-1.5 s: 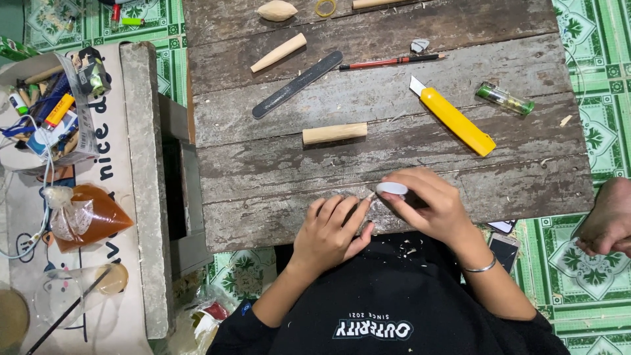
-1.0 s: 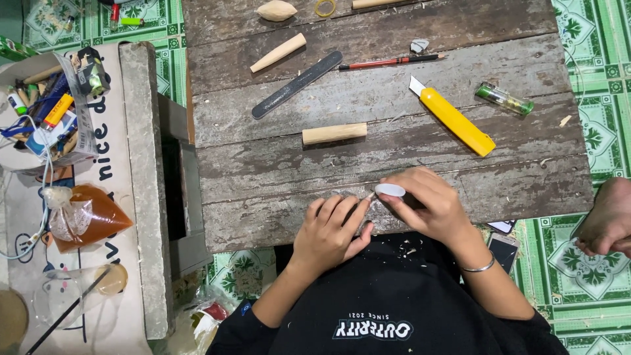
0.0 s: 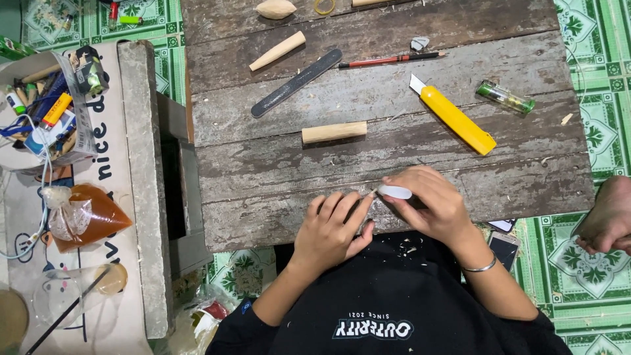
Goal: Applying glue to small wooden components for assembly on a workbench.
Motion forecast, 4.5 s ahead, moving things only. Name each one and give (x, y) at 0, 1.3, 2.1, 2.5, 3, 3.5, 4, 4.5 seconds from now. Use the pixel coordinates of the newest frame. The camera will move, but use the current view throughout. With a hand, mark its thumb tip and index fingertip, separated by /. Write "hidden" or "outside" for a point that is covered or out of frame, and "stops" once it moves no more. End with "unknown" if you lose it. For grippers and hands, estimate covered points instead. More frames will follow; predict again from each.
small white glue bottle: (394, 192) (387, 193) (390, 192) (391, 192) (388, 193) (388, 191) (388, 193) (426, 173)
left hand: (370, 222)/(371, 195) (356, 229)/(357, 219) (366, 225)/(366, 205) (366, 220)/(370, 198) (365, 219)/(368, 196) (364, 218)/(367, 197) (360, 218)/(362, 201) (359, 217)/(361, 200)
right hand: (387, 192)/(388, 183) (382, 194)/(382, 185) (383, 192)/(385, 184) (384, 193)/(386, 183) (381, 193)/(383, 184) (382, 192)/(383, 183) (382, 194)/(384, 185) (421, 176)/(425, 170)

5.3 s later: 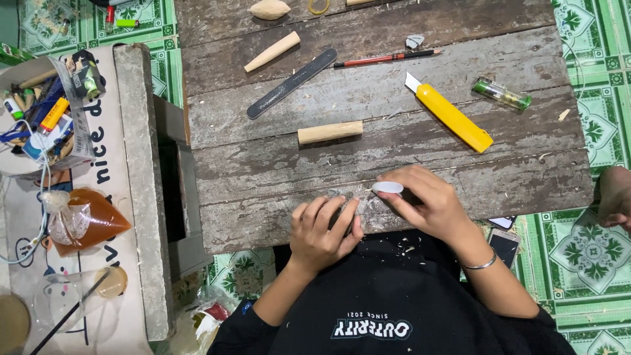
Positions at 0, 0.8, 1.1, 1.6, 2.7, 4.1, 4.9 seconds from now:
small white glue bottle: (387, 187) (387, 191) (386, 190) (386, 191) (375, 213) (350, 223) (366, 219)
left hand: (357, 217)/(357, 199) (356, 217)/(357, 199) (355, 216)/(357, 199) (356, 216)/(356, 199) (364, 223)/(372, 216) (349, 232)/(343, 233) (357, 228)/(364, 224)
right hand: (383, 191)/(384, 183) (381, 192)/(381, 184) (381, 192)/(381, 182) (379, 193)/(379, 183) (387, 222)/(379, 209) (577, 191)/(598, 181) (535, 202)/(542, 175)

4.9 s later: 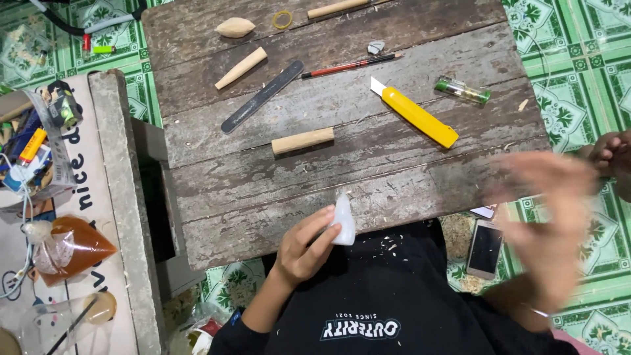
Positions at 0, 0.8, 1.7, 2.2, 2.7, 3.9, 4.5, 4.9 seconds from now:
small white glue bottle: (343, 220) (371, 187) (354, 190) stops
left hand: (335, 229)/(340, 225) (331, 216)/(327, 209) (330, 213)/(326, 201) (330, 212)/(325, 200) (330, 212)/(327, 199) (337, 207)/(337, 194) (341, 211)/(343, 194) (340, 210)/(342, 192)
right hand: (500, 190)/(500, 164) (366, 191)/(367, 175) (355, 195)/(348, 180) stops

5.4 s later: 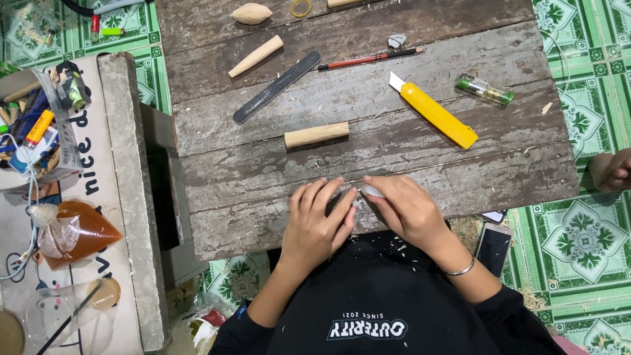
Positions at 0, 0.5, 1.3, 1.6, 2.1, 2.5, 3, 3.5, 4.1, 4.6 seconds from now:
small white glue bottle: (372, 190) (370, 190) (369, 189) (397, 188) (418, 167) (369, 214) (450, 158) (437, 161) (430, 159) (430, 160)
thin wooden sliver: hidden hidden hidden hidden hidden hidden hidden hidden (330, 249) (356, 221)
left hand: (352, 209)/(355, 191) (352, 207)/(351, 189) (351, 209)/(350, 192) (347, 207)/(346, 186) (315, 211)/(307, 196) (344, 243)/(334, 222) (328, 264)/(329, 256) (336, 256)/(330, 250) (327, 242)/(332, 234) (355, 214)/(358, 208)
right hand: (371, 194)/(367, 178) (369, 193)/(366, 179) (370, 194)/(365, 178) (392, 188)/(397, 173) (409, 178)/(433, 178) (370, 222)/(380, 207) (447, 167)/(467, 159) (436, 170)/(454, 160) (430, 171)/(447, 160) (431, 168)/(447, 162)

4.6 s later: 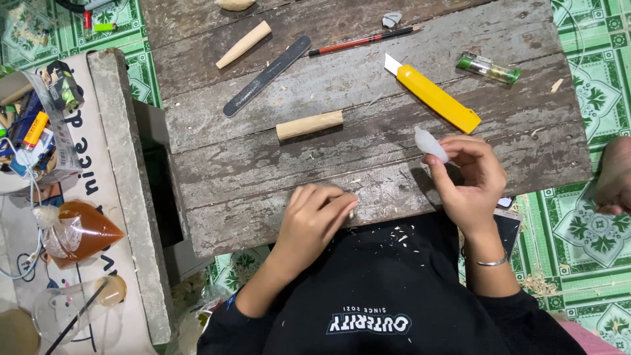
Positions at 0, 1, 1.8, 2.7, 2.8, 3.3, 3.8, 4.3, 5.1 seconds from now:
small white glue bottle: (430, 145) (436, 153) (441, 138) (445, 139) (439, 141) (418, 150) (391, 165) (390, 166) (396, 163)
thin wooden sliver: (352, 212) (368, 179) hidden hidden hidden hidden (357, 176) stops
left hand: (352, 204)/(354, 198) (355, 178)/(364, 170) (393, 225)/(395, 219) (426, 224)/(427, 221) (386, 204)/(391, 198) (360, 177)/(359, 176) (349, 187)/(350, 169) (348, 189)/(349, 175) (355, 185)/(350, 178)
right hand: (432, 153)/(448, 146) (438, 157)/(450, 147) (453, 141)/(452, 128) (456, 143)/(453, 130) (450, 145)/(448, 131) (428, 155)/(427, 140) (397, 170)/(393, 158) (396, 167)/(391, 157) (401, 166)/(399, 155)

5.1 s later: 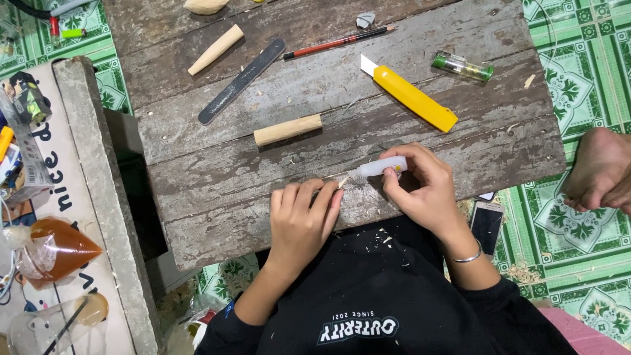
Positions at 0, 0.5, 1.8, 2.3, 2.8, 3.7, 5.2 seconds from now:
small white glue bottle: (382, 167) (382, 167) (381, 167) (379, 168) (369, 173) (362, 175) (341, 176)
left hand: (342, 190)/(336, 183) (336, 198)/(335, 187) (358, 218)/(355, 188) (367, 217)/(353, 187) (368, 215)/(351, 185) (336, 209)/(332, 192) (346, 189)/(340, 169)
right hand: (387, 169)/(385, 158) (387, 169)/(385, 158) (386, 170)/(384, 159) (385, 169)/(383, 159) (373, 173)/(367, 164) (368, 177)/(357, 167) (362, 188)/(357, 180)

